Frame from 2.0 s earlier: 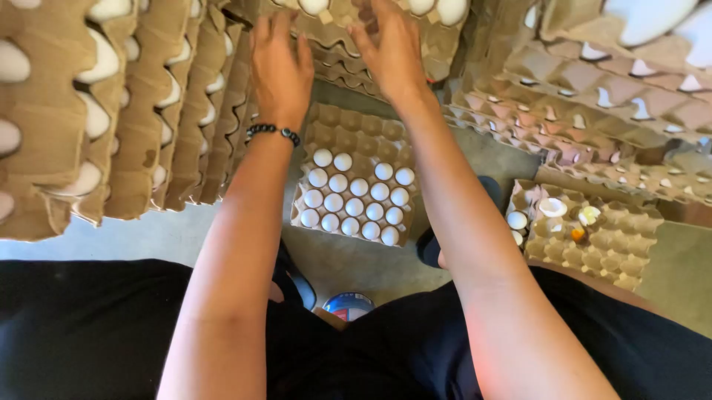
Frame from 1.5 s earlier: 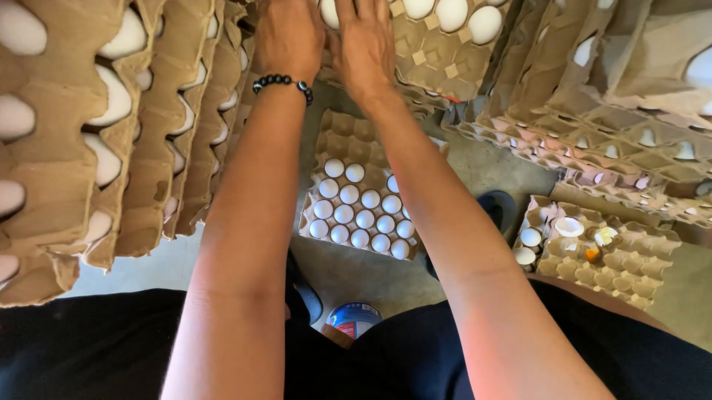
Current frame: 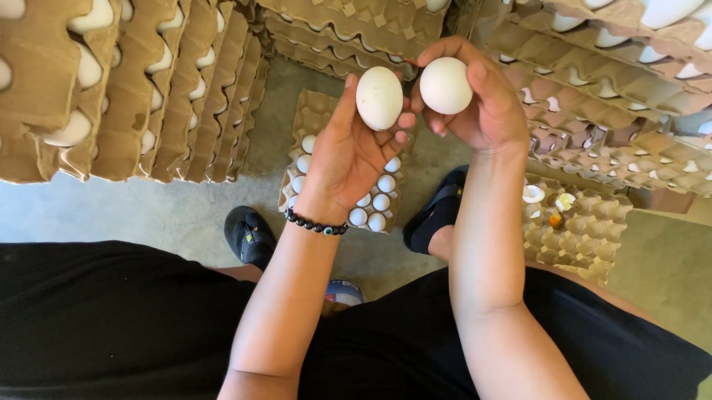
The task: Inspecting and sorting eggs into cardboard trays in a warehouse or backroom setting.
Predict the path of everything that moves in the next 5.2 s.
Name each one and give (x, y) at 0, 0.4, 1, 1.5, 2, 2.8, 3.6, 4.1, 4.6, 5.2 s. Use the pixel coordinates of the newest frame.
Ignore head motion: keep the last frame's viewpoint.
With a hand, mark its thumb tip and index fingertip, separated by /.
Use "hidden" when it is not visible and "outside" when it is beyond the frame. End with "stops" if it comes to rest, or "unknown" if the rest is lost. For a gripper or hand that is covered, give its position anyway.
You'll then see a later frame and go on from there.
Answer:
white egg: (379, 98) (390, 104) (352, 149) (361, 147) (360, 147) (354, 146) stops
white egg: (446, 86) (445, 87) (370, 127) (367, 127) (361, 127) stops
white egg: hidden hidden hidden hidden hidden hidden hidden outside outside (368, 136)
white egg: hidden hidden hidden hidden hidden hidden outside outside outside (407, 125)
left hand: (345, 78)/(396, 79) (365, 82)/(395, 82) (361, 155)/(345, 140) (365, 160)/(356, 140) (355, 159)/(355, 143) (410, 2)/outside unknown
right hand: (480, 68)/(430, 66) (479, 69)/(430, 67) (362, 134)/(370, 116) (365, 131)/(369, 118) (366, 131)/(367, 120) outside outside outside (446, 8)/outside (413, 121)/(411, 121)

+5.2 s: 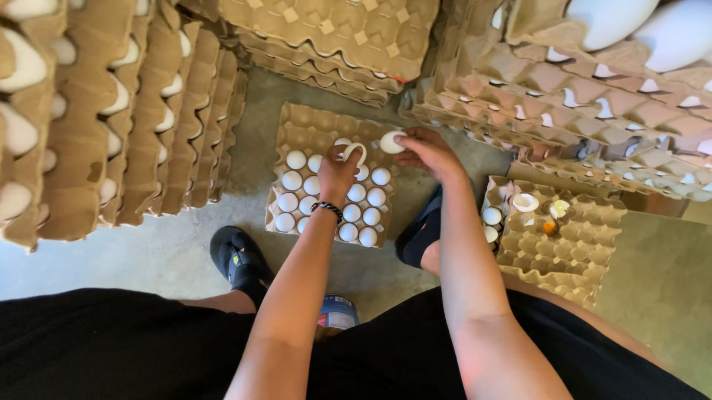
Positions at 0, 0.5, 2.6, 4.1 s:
white egg: (393, 142) (388, 158) stops
white egg: hidden hidden outside (396, 134)
left hand: (360, 149)/(351, 149) (372, 164)/(360, 144) outside (348, 141)/(340, 127)
right hand: (399, 138)/(397, 136) (383, 163)/(395, 149) outside (409, 132)/(393, 108)

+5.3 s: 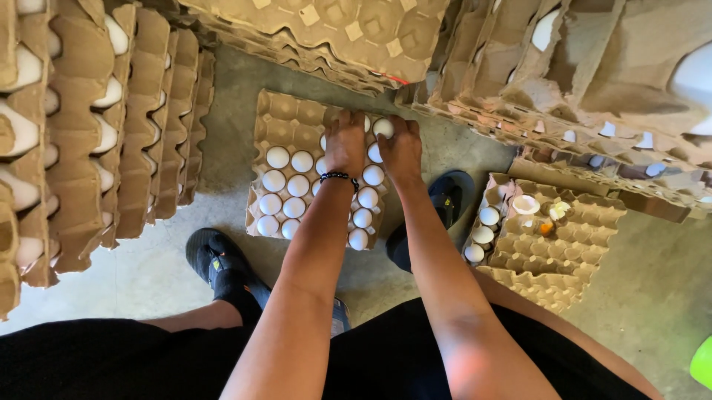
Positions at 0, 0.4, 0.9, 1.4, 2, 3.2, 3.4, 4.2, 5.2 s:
white egg: hidden hidden hidden outside outside (289, 114) (282, 123) (289, 126) (285, 117)
white egg: hidden hidden hidden outside outside (349, 114) (339, 119) (314, 131) (317, 134)
left hand: (358, 134)/(359, 113) (366, 136)/(363, 107) outside outside outside (282, 110)/(287, 99) (294, 122)/(275, 111) (297, 139)/(283, 118) outside
right hand: (379, 136)/(391, 115) (378, 125)/(387, 112) outside outside outside (343, 124)/(333, 88) (330, 134)/(331, 110) (313, 141)/(313, 120) outside

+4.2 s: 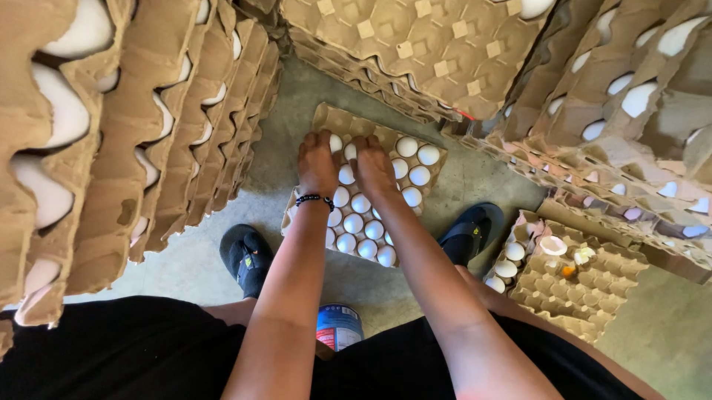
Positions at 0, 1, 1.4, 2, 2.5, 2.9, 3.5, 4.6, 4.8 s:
white egg: outside outside outside outside (390, 35) (355, 97) (353, 146) (355, 137) (355, 137)
white egg: outside outside outside outside (461, 51) (416, 112) (386, 159) (376, 143) (376, 143)
left hand: (338, 156)/(329, 136) outside outside outside (369, 20)/(401, 17) (338, 87)/(360, 84) (364, 146)/(353, 136) (363, 135)/(365, 125) (389, 90)/(388, 75)
right hand: (353, 161)/(356, 142) outside outside outside (514, 32)/(464, 15) (456, 87)/(416, 92) (400, 159)/(389, 146) (376, 154)/(383, 141) (415, 112)/(421, 95)

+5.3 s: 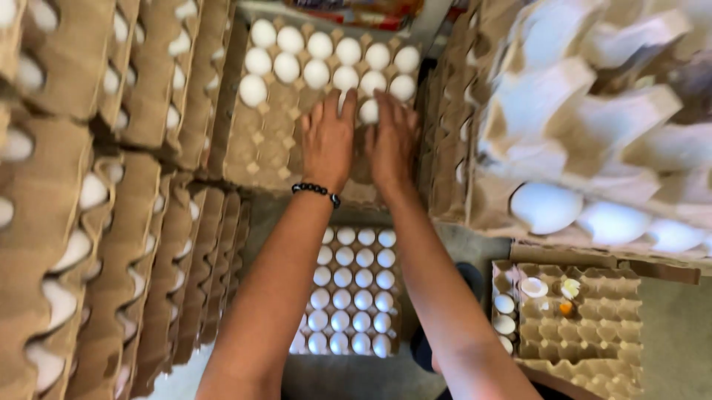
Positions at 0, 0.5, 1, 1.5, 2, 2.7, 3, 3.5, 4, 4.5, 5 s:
white egg: (343, 100) (337, 109) (330, 119) (285, 207) (278, 234) (302, 234) (301, 237) (294, 219) stops
white egg: (370, 110) (366, 109) (363, 118) (340, 191) (320, 231) (332, 254) (335, 253) (349, 261) (386, 281) (444, 368) outside
left hand: (346, 121)/(352, 92) (341, 122)/(348, 95) (338, 126)/(320, 99) (248, 223)/(264, 195) (247, 260)/(259, 230) (303, 247)/(289, 230) (301, 247)/(292, 232) (339, 267)/(340, 267) (381, 303)/(380, 298) (397, 392)/(390, 356) outside
right hand: (377, 129)/(379, 91) (373, 125)/(370, 92) (360, 134)/(368, 104) (355, 198)/(336, 170) (330, 229)/(308, 217) (323, 261)/(325, 248) (327, 259)/(330, 246) (343, 277)/(347, 259) (388, 324)/(394, 286) (350, 380)/(351, 359) outside

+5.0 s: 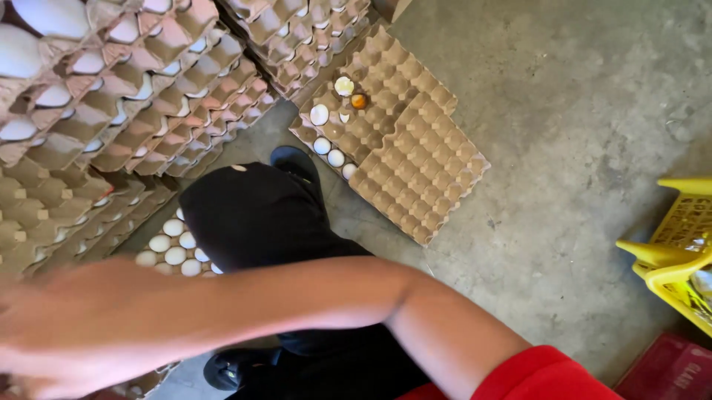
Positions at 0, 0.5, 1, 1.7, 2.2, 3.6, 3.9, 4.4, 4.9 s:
white egg: (368, 209) (449, 200) (438, 209) (443, 207) (423, 91) (272, 219) (266, 219) (203, 202) (229, 202)
empty cardboard egg tray: (421, 169) (421, 169) (418, 129) (451, 111) (216, 14) (205, 235) (194, 236) (197, 265) (180, 271)
left hand: (167, 339)/(153, 321) (408, 110)/(399, 104) (384, 149)/(361, 128) (394, 108)/(385, 83) (94, 216)/outside (222, 292)/(211, 295) (213, 292)/(198, 296) (169, 314)/(147, 309) (131, 333)/(108, 359)
right hand: (27, 380)/(5, 348) (448, 184)/(443, 187) (433, 195)/(434, 191) (438, 190)/(441, 183) (388, 97)/(407, 37) (257, 233)/(259, 211) (252, 236)/(250, 211) (196, 222)/(191, 199) (211, 214)/(220, 208)

